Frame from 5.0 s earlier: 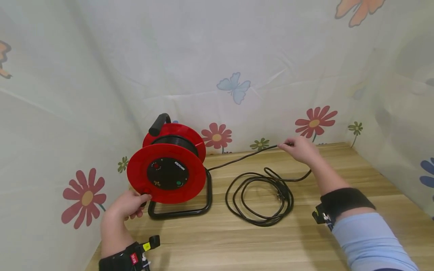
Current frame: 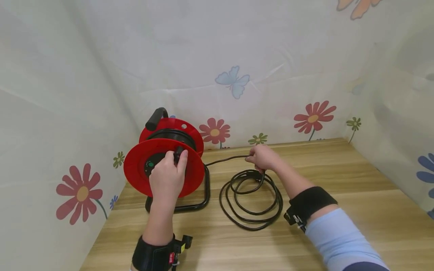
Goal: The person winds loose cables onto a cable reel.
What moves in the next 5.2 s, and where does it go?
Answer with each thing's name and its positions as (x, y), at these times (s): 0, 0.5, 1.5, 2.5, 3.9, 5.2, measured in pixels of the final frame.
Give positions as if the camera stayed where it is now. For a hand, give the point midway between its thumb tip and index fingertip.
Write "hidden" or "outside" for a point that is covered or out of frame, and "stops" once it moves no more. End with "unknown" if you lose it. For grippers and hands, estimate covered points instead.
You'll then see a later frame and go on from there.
black power cable with plug: (251, 192) (268, 190) (279, 174) (283, 169) (279, 165) (279, 167)
left hand: (186, 158) (187, 161) (188, 161) (189, 165) (192, 162) (202, 185)
right hand: (250, 160) (260, 153) (281, 149) (286, 147) (280, 144) (261, 147)

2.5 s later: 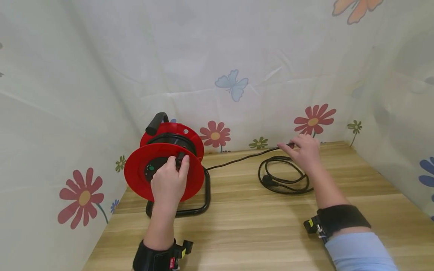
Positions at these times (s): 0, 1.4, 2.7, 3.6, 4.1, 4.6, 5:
left hand: (188, 163) (191, 161) (201, 184) (192, 199) (185, 204) (172, 204) (163, 202)
right hand: (285, 148) (279, 145) (260, 147) (241, 153) (234, 156) (224, 160) (218, 163)

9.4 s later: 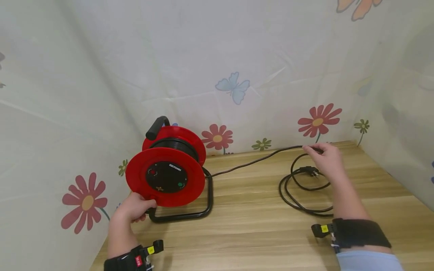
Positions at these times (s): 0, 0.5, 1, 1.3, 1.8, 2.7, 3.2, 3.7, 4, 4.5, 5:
black power cable with plug: (305, 181) (303, 181) (301, 182) (299, 182) (296, 184) (283, 186) (275, 188) (267, 190) (261, 191) (257, 194) (250, 195)
left hand: (162, 201) (154, 202) (147, 196) (144, 192) (138, 186) (140, 171) (147, 163) (159, 159) (173, 158) (188, 159) (200, 163)
right hand: (307, 147) (300, 148) (292, 149) (289, 150) (281, 151) (265, 154) (256, 156) (249, 157) (244, 158) (238, 161) (230, 163)

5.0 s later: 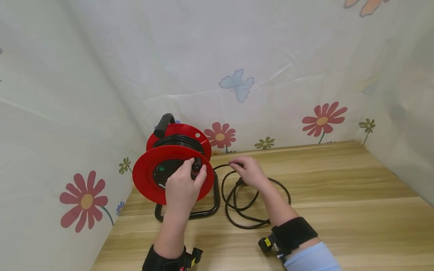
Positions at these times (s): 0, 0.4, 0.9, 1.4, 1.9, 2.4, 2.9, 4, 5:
black power cable with plug: (253, 196) (252, 196) (252, 196) (263, 190) (269, 182) (274, 177) (283, 180) (311, 183) hidden
right hand: (233, 163) (233, 164) (242, 165) (257, 162) (273, 156) (288, 152) (301, 148) (313, 141) unknown

